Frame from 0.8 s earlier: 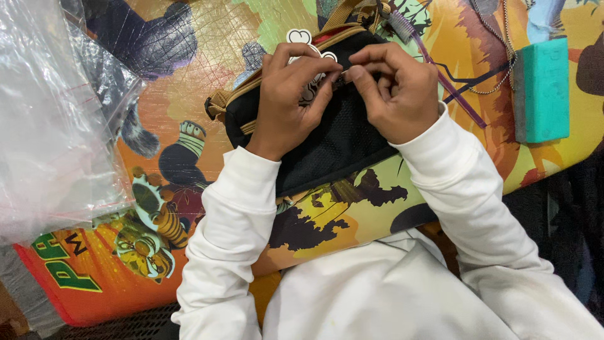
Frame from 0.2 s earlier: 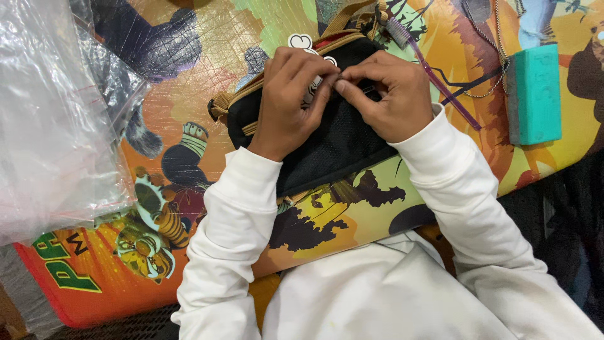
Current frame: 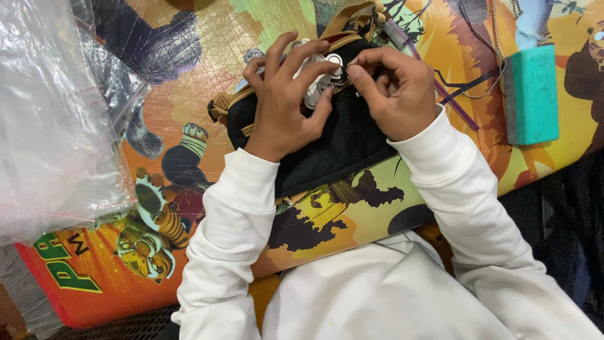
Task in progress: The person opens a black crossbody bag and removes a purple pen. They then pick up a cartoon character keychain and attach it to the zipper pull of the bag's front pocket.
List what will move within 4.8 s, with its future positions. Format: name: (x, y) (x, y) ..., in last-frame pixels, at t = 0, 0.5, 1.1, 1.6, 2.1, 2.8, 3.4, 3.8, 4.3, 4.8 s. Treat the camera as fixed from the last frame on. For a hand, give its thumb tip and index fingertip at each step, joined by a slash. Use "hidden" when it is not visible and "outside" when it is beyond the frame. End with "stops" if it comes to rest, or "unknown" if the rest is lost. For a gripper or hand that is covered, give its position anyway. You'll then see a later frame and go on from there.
skull-and-crossbones cartoon keychain tag: (315, 74) (319, 90) (298, 72) (300, 71) (331, 35) (343, 33) (319, 43) (321, 46) (329, 49) (367, 90)
left hand: (327, 89)/(335, 70) (320, 108)/(334, 77) (316, 71)/(291, 57) (316, 70)/(289, 66) (333, 82)/(339, 67) (343, 80)/(348, 62) (330, 71)/(330, 60) (334, 76)/(335, 67) (332, 89)/(337, 82) (345, 90)/(344, 91)
right hand: (352, 68)/(355, 68) (355, 66)/(361, 52) (340, 82)/(340, 81) (328, 88)/(329, 94) (337, 80)/(341, 71) (340, 78)/(346, 74) (349, 68)/(346, 75) (346, 76)/(338, 70) (359, 58)/(307, 70) (363, 84)/(367, 86)

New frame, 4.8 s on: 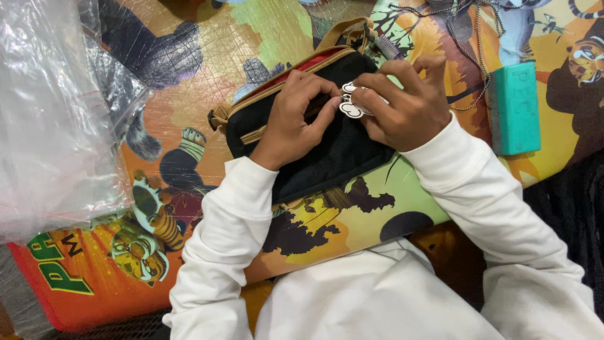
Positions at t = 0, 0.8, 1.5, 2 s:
skull-and-crossbones cartoon keychain tag: (359, 99) (361, 66) stops
left hand: (338, 98)/(336, 100) (337, 98)/(335, 99) (334, 90)/(335, 87) (328, 86)/(332, 85)
right hand: (355, 93)/(358, 95) (355, 65)/(359, 91) (349, 105)/(344, 99) (347, 99)/(347, 94)

